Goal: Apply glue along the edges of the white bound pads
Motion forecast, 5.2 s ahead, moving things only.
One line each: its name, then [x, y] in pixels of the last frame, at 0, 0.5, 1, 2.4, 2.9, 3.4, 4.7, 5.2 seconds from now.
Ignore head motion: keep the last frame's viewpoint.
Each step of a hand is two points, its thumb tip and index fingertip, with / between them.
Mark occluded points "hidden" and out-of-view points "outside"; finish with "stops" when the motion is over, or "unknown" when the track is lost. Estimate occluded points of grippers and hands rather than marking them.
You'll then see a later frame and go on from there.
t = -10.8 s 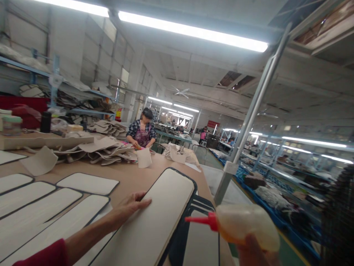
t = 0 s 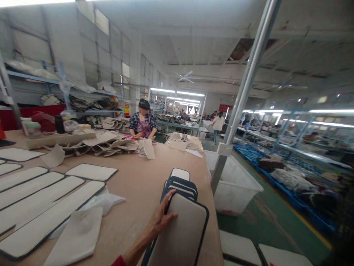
glue squeeze bottle with red nozzle: hidden [284, 220] hidden [253, 208] [253, 209] [253, 210] hidden hidden
white pad with dark binding: [180, 235] [174, 229] [145, 214] [137, 231] [135, 224] [134, 223] [131, 223] [131, 223]
left hand: [175, 213]/[174, 192] [178, 206]/[183, 197] [176, 230]/[185, 229] [170, 251]/[182, 258] [171, 223]/[182, 226] [171, 208]/[178, 212] [170, 192]/[173, 198] [168, 186]/[171, 189]

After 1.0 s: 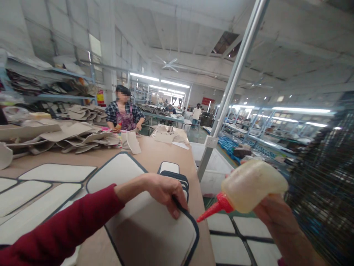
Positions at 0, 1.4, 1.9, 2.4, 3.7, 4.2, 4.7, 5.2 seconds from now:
glue squeeze bottle with red nozzle: hidden [251, 197] [249, 198] [247, 198] hidden hidden [254, 216] [244, 212]
white pad with dark binding: [145, 218] [140, 239] [135, 231] [133, 230] [129, 230] [127, 229] [135, 228] [142, 227]
left hand: [182, 229]/[188, 224] [182, 253]/[190, 254] [176, 222]/[185, 222] [174, 207]/[179, 209] [170, 191]/[172, 195] [166, 184]/[168, 186] [163, 178]/[167, 178] [160, 179]/[161, 180]

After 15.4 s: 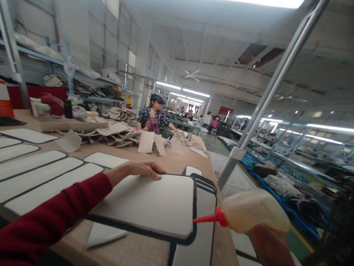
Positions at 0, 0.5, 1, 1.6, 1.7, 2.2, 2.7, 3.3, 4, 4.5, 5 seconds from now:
glue squeeze bottle with red nozzle: [253, 211] [251, 218] [254, 221] [255, 223] [252, 221] [251, 224] [243, 224] [237, 224] hidden hidden hidden
white pad with dark binding: [145, 205] [140, 198] [139, 204] [146, 211] [147, 211] [149, 213] [153, 214] [154, 216] [157, 213] [162, 207] [158, 201]
left hand: [163, 181]/[165, 184] [159, 177]/[161, 180] [158, 178]/[161, 178] [158, 183]/[164, 182] [157, 183]/[164, 182] [157, 185]/[162, 182] [157, 184]/[162, 180] [160, 181]/[165, 179] [163, 174]/[165, 174] [165, 168]/[167, 167] [163, 169]/[162, 167]
right hand: [251, 218]/[253, 214] [247, 221]/[251, 212] [247, 228]/[256, 227] [244, 223]/[261, 222] [243, 222]/[259, 223] [243, 227]/[262, 221] [247, 221]/[248, 210] [237, 224]/[246, 212] unknown

